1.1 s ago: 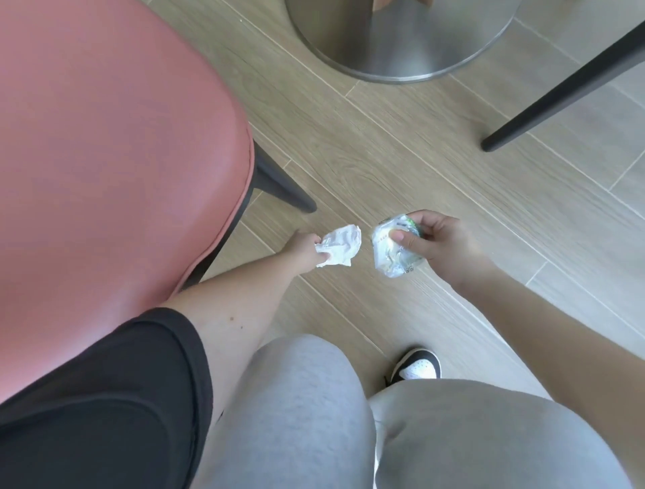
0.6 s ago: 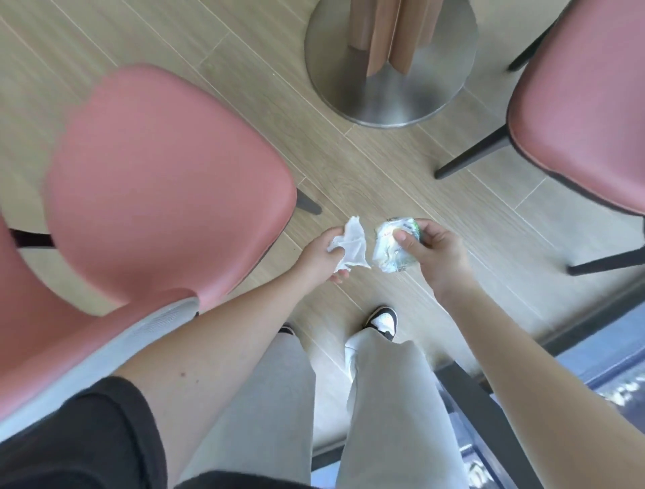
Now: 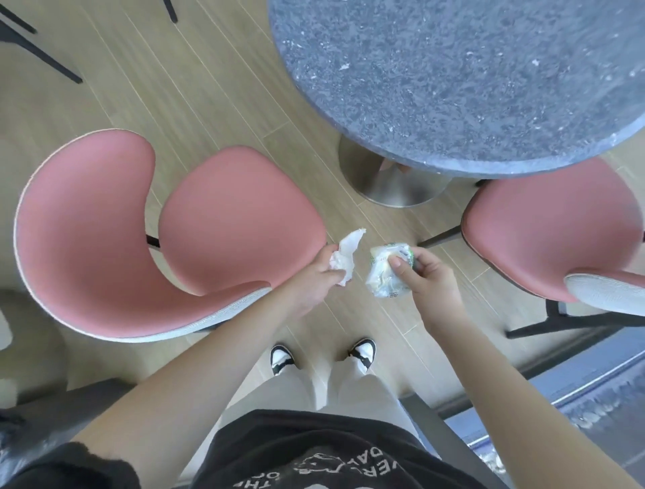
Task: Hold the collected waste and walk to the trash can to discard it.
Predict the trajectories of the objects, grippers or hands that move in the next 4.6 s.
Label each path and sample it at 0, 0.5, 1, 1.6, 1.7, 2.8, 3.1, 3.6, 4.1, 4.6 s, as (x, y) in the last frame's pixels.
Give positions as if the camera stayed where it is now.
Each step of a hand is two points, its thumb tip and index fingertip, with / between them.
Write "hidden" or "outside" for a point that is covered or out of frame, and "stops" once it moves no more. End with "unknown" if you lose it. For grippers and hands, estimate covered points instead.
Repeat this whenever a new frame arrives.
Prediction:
crumpled white tissue: (346, 256) (213, 252) (91, 256) outside outside outside outside outside outside outside
crumpled green and white plastic wrapper: (389, 270) (273, 257) (134, 235) outside outside outside outside outside outside outside
left hand: (345, 274)/(343, 251) (226, 262)/(213, 246) (96, 251)/(101, 261) outside outside outside outside outside outside outside
right hand: (391, 258)/(388, 257) (272, 243)/(271, 239) (119, 221)/(123, 214) outside outside outside outside outside outside outside

